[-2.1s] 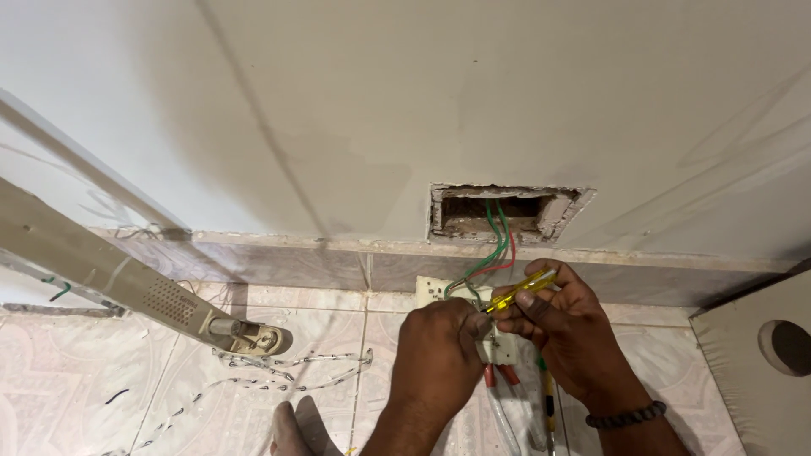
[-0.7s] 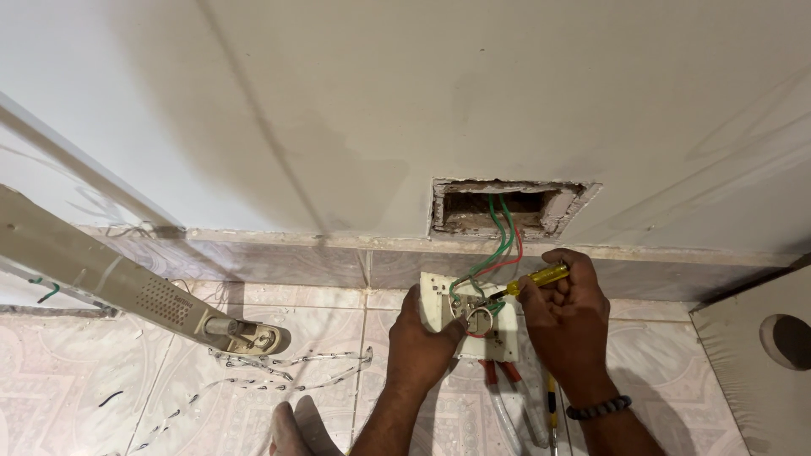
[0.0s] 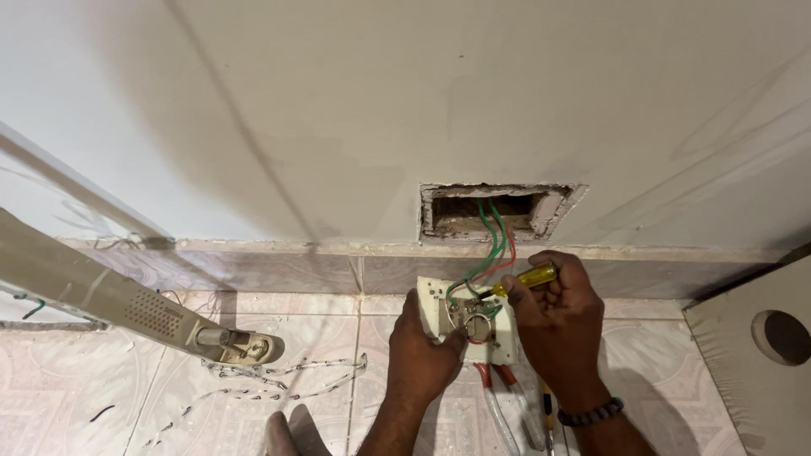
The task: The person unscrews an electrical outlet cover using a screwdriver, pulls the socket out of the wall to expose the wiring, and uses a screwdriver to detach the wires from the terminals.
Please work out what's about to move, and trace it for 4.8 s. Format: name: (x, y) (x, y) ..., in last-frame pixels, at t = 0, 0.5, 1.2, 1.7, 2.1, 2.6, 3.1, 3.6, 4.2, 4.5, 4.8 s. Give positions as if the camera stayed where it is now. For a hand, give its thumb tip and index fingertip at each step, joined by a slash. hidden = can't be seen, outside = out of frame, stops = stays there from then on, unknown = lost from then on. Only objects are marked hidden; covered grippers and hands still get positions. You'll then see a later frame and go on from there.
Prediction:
yellow screwdriver: (514, 282) (509, 288) (521, 277) (526, 281) (526, 278) (524, 278) (519, 279) (538, 293) (530, 298) stops
left hand: (462, 333)/(418, 287) (466, 332)/(423, 289) (463, 336)/(434, 300) (454, 335)/(434, 306) (451, 333)/(431, 306) (449, 333)/(431, 306) (448, 332)/(430, 306) (445, 330)/(427, 302) stops
right hand: (508, 280)/(526, 269) (503, 281)/(524, 276) (521, 268)/(536, 232) (540, 270)/(549, 233) (538, 270)/(547, 229) (540, 271)/(548, 231) (537, 273)/(545, 235) (550, 291)/(562, 249) (536, 301)/(539, 265) (535, 296)/(543, 262) (541, 286)/(552, 254)

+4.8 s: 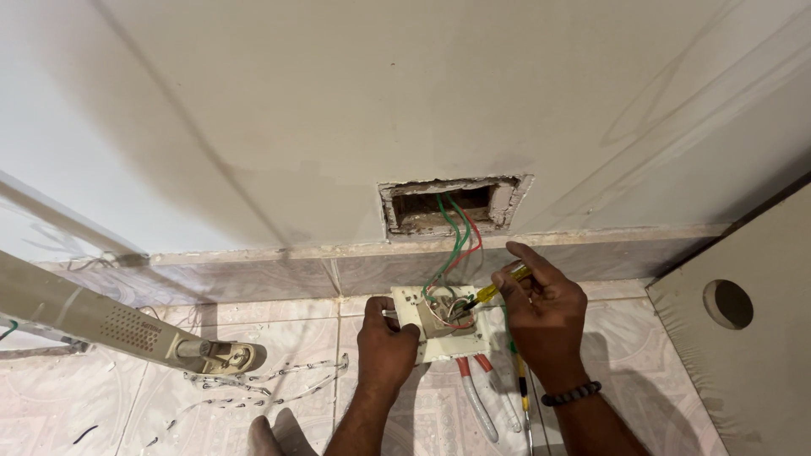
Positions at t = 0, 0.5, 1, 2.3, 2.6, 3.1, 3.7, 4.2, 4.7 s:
yellow screwdriver: (492, 289) (491, 289) (490, 284) (495, 282) (522, 276) (506, 272) (490, 281) stops
right hand: (499, 278)/(508, 247) (496, 278)/(501, 250) (497, 279)/(500, 241) (507, 275)/(516, 236) (543, 269)/(552, 241) (515, 266)/(530, 239) (493, 279)/(500, 257) (492, 280)/(489, 253) (496, 280)/(495, 244)

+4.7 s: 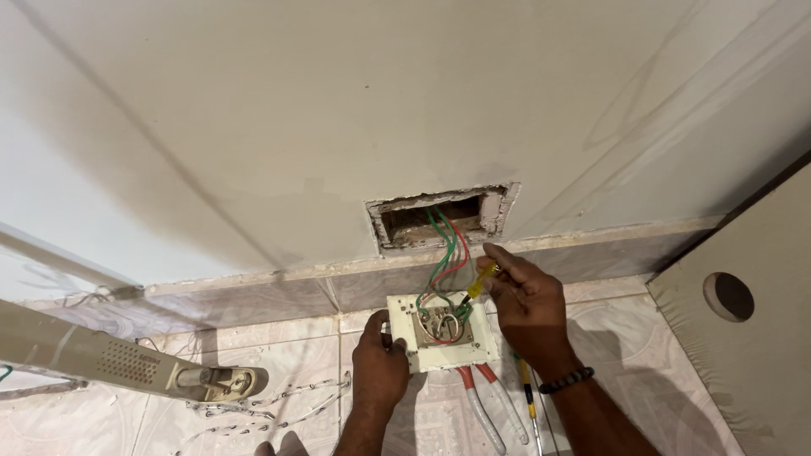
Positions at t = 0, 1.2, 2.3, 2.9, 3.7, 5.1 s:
yellow screwdriver: (479, 284) (487, 284) (486, 363) (518, 333) (491, 349) hidden
white socket plate: (441, 331) (441, 329) (424, 369) (425, 383) (413, 386) (399, 370)
left hand: (402, 342)/(394, 313) (401, 338)/(392, 311) (364, 345)/(377, 290) (366, 349)/(396, 303) (365, 345)/(407, 318) (380, 334)/(359, 293)
right hand: (488, 285)/(484, 249) (504, 277)/(493, 241) (430, 309)/(430, 321) (461, 295)/(461, 293) (431, 312)/(436, 321) (443, 290)/(454, 302)

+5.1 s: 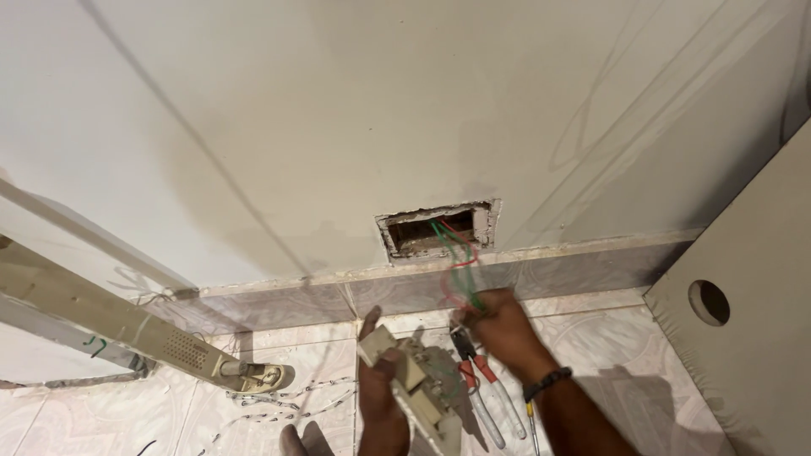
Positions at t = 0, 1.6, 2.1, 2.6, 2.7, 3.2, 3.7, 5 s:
white socket plate: (413, 386) (366, 391) stops
green and red wires: (461, 272) (436, 247) (440, 291) (450, 264) (454, 280) (425, 268) (444, 274) (437, 284)
left hand: (396, 351)/(379, 314) (446, 272)/(437, 270) (467, 374)/(440, 360) unknown

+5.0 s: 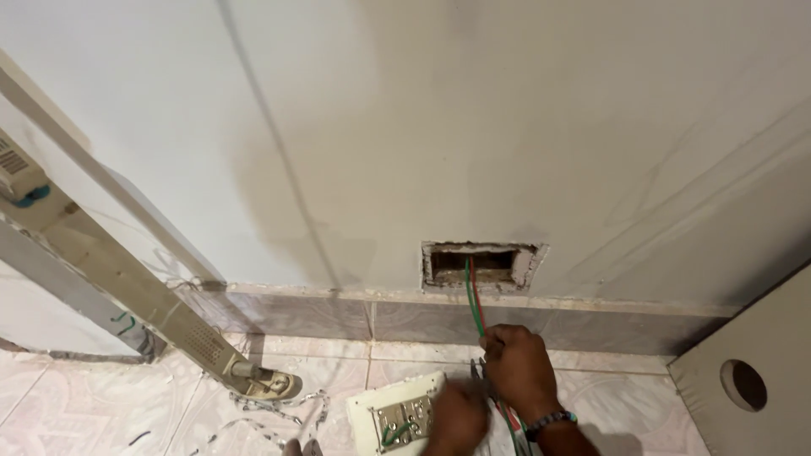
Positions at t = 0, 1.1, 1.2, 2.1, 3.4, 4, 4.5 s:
green and red wires: (476, 310) (479, 312) (478, 315) (484, 330) (469, 450) (451, 441) (457, 418)
green-handled screwdriver: (591, 394) (591, 394) (591, 394) (591, 394) (591, 394) (591, 394) (576, 415)
red-handled pliers: (503, 412) (503, 412) (503, 412) (503, 412) (503, 412) (503, 412) (503, 391)
left hand: (472, 375)/(478, 377) (490, 416)/(471, 416) (472, 388)/(463, 380) (481, 362)/(485, 359) (420, 451)/(410, 407) (403, 447)/(388, 428) (416, 436)/(418, 417)
right hand: (487, 340)/(484, 341) (477, 296)/(475, 302) (482, 319)/(475, 321) unknown

